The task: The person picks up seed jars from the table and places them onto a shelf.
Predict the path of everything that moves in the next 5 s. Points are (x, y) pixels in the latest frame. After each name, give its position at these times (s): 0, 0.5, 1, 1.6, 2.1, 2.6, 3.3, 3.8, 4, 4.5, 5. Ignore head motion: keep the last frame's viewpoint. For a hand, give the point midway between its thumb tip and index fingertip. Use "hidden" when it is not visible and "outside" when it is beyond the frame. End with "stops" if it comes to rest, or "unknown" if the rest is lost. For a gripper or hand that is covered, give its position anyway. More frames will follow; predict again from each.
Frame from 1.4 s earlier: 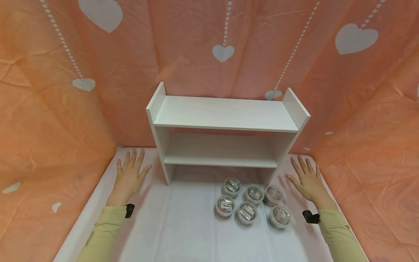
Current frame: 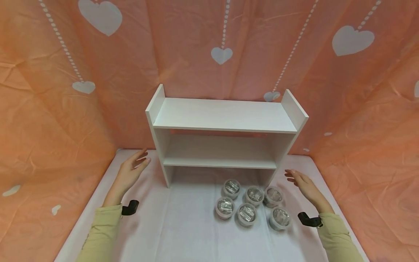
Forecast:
clear seed jar with red label: (273, 196) (273, 196) (273, 196) (273, 196) (273, 196) (273, 196) (273, 196) (273, 197) (274, 196) (277, 192) (281, 186)
left hand: (146, 154) (148, 151) (151, 151) (154, 151) stops
right hand: (286, 171) (283, 177) (280, 181) (278, 183) (275, 186) (271, 193) (270, 195) (270, 195) (270, 195) (276, 188) (280, 184)

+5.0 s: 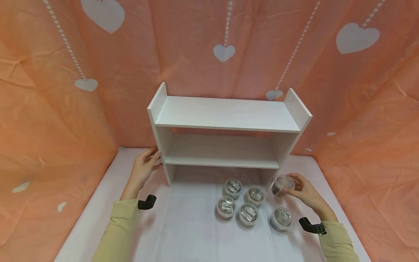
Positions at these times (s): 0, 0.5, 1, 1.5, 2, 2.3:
clear seed jar with red label: (283, 186) (287, 180) (287, 170) (278, 162) (266, 144) (255, 126)
right hand: (282, 183) (287, 176) (287, 167) (279, 158) (267, 138) (256, 118)

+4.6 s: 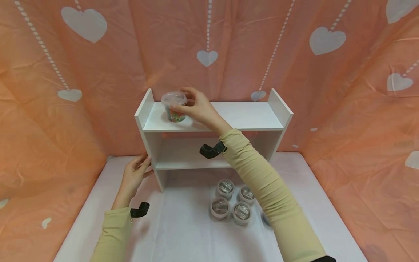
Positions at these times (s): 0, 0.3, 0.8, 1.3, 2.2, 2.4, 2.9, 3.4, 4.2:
right hand: (173, 98) (178, 99) (186, 99) (200, 101) (226, 115) (233, 119) (247, 130) (260, 149) (276, 175)

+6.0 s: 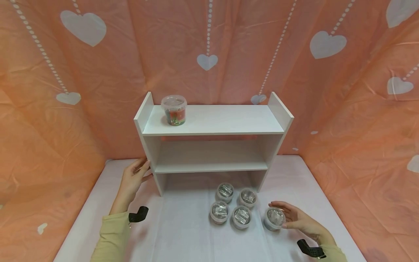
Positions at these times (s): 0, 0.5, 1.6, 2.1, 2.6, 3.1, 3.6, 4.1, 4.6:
clear seed jar with teal label: (274, 218) (274, 219) (274, 210) (273, 201) (270, 196) (261, 190) (248, 184) (234, 175) (230, 160)
right hand: (275, 214) (273, 217) (272, 208) (274, 198) (271, 196) (262, 189) (248, 181) (234, 172) (231, 155)

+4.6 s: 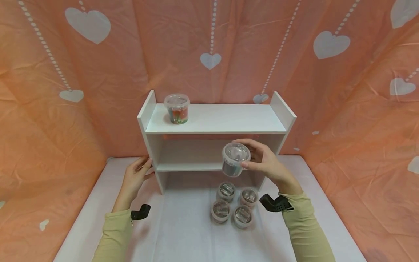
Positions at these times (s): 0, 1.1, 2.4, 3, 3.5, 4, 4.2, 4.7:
clear seed jar with teal label: (234, 159) (234, 119) (216, 110) stops
right hand: (234, 154) (233, 111) (215, 102) (213, 101) (213, 101) (217, 102) (221, 103) (233, 103)

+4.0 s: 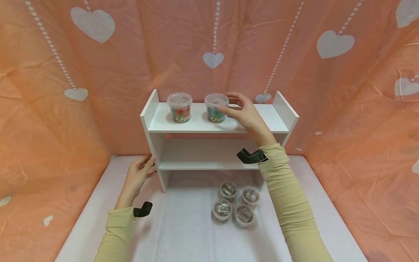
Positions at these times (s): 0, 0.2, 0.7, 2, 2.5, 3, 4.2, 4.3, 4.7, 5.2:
right hand: (219, 101) (223, 102) (236, 103) (253, 148) (256, 163) (255, 175) (257, 182) (256, 183) (255, 187) (253, 192)

